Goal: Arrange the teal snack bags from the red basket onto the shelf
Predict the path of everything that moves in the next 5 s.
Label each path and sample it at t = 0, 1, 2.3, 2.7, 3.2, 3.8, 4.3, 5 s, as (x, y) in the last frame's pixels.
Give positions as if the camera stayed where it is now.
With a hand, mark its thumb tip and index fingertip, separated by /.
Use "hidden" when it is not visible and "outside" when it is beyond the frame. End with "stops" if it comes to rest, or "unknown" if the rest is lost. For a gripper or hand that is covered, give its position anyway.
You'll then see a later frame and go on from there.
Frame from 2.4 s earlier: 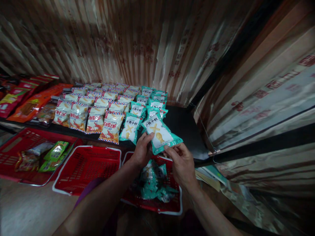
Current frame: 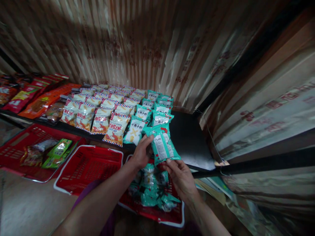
teal snack bag: (162, 143) (164, 143) (164, 143) (164, 142) (162, 142) (179, 152) (177, 149) (176, 141)
left hand: (154, 136)/(155, 137) (160, 140)/(160, 136) (164, 142)/(161, 139) (171, 150)/(163, 139) (170, 150)/(161, 138) (176, 164)/(170, 143) (171, 163)/(169, 143) (171, 163)/(179, 148)
right hand: (167, 159)/(168, 159) (167, 159)/(169, 160) (169, 158)/(172, 160) (169, 159)/(172, 160) (179, 156)/(181, 149) (189, 149)/(184, 148) (189, 151)/(193, 146) (178, 155)/(183, 141)

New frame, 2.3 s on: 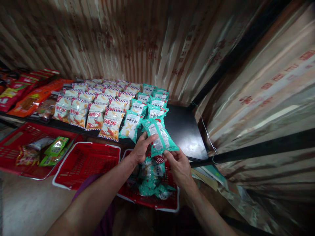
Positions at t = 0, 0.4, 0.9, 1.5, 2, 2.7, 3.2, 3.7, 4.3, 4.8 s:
teal snack bag: (159, 136) (159, 135) (157, 135) (173, 144) (171, 141) (170, 134) (162, 125) (156, 125) stops
left hand: (158, 135)/(156, 132) (165, 142)/(158, 131) (164, 142)/(156, 131) (170, 155)/(165, 135) (166, 155)/(164, 136) (165, 154)/(173, 140) (155, 146)/(162, 135) (148, 144)/(154, 134) (151, 144)/(155, 133) (149, 141)/(152, 131)
right hand: (164, 150)/(166, 152) (163, 151)/(167, 152) (173, 147)/(176, 140) (183, 140)/(179, 140) (183, 142)/(187, 137) (172, 147)/(177, 133) (162, 137)/(164, 132) (155, 137)/(158, 134) (159, 137)/(159, 135) (158, 137)/(158, 136)

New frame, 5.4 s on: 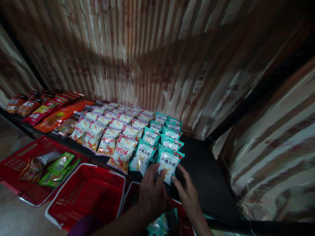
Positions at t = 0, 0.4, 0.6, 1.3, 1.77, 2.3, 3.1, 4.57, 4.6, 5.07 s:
teal snack bag: (168, 165) (168, 166) (166, 165) (166, 165) (163, 169) stops
white and orange snack bag with striped edges: (123, 154) (123, 154) (123, 154) (123, 154) (123, 154) (123, 154) (120, 149) (121, 142) (121, 143) (124, 144)
left hand: (160, 184)/(166, 170) (161, 184)/(167, 169) (160, 182)/(166, 167) (164, 189)/(169, 173) (160, 205)/(165, 187) (118, 187)/(119, 167) (114, 168)/(119, 157) (119, 170)/(122, 153) stops
right hand: (174, 175)/(177, 165) (171, 169)/(174, 158) (170, 168)/(173, 158) (175, 177)/(181, 163) (172, 192)/(182, 173) (131, 209)/(134, 184) (116, 162)/(120, 154) (132, 134)/(131, 131) (133, 134)/(131, 131) (136, 135)/(134, 133)

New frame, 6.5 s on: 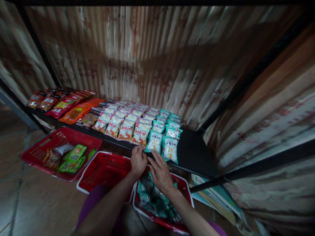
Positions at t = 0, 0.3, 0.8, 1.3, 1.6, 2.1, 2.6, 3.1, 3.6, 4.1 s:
teal snack bag: (155, 142) (155, 142) (155, 142) (155, 142) (155, 142) (155, 142) (156, 140) (157, 139) (156, 138) (157, 135)
left hand: (142, 154)/(146, 149) (153, 166)/(156, 158) (161, 165)/(157, 150) (158, 166)/(156, 151) (156, 165)/(154, 151) (155, 161)/(153, 149) (154, 159)/(154, 148) (157, 151)/(154, 141) (160, 145)/(153, 132) (159, 141)/(153, 130)
right hand: (153, 166)/(148, 157) (174, 178)/(173, 166) (177, 182)/(175, 171) (190, 203)/(186, 189) (190, 197)/(185, 185) (172, 162)/(173, 153) (171, 161)/(173, 152) (170, 161)/(173, 152) (170, 161)/(173, 152) (168, 159)/(172, 150)

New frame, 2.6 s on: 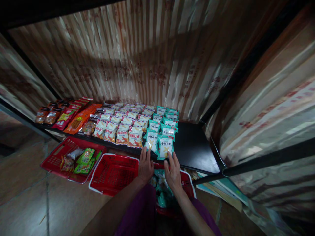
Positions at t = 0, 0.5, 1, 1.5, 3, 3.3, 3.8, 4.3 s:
left hand: (150, 160)/(150, 149) (153, 153)/(149, 144) (155, 146)/(148, 134) (154, 143)/(147, 132) (154, 144)/(149, 135) (154, 144)/(149, 135) (152, 149)/(148, 140) (154, 153)/(151, 144)
right hand: (165, 161)/(168, 152) (165, 162)/(168, 152) (165, 162)/(168, 152) (163, 159)/(167, 150) (163, 150)/(168, 141) (162, 150)/(169, 141) (162, 152)/(170, 143) (162, 154)/(168, 145)

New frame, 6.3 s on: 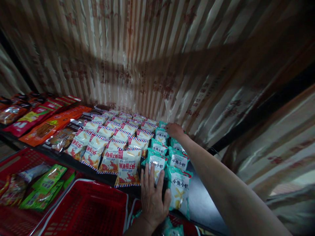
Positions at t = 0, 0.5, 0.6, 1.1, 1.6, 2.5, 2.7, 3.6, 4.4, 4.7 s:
right hand: (165, 132)/(166, 129) (159, 137)/(157, 138) (158, 138)/(156, 140) (156, 138)/(157, 140) (157, 137)/(156, 138) (152, 145)/(150, 145) (151, 146)/(149, 146) (176, 201)/(196, 188) (176, 201)/(194, 186) (172, 202)/(190, 187)

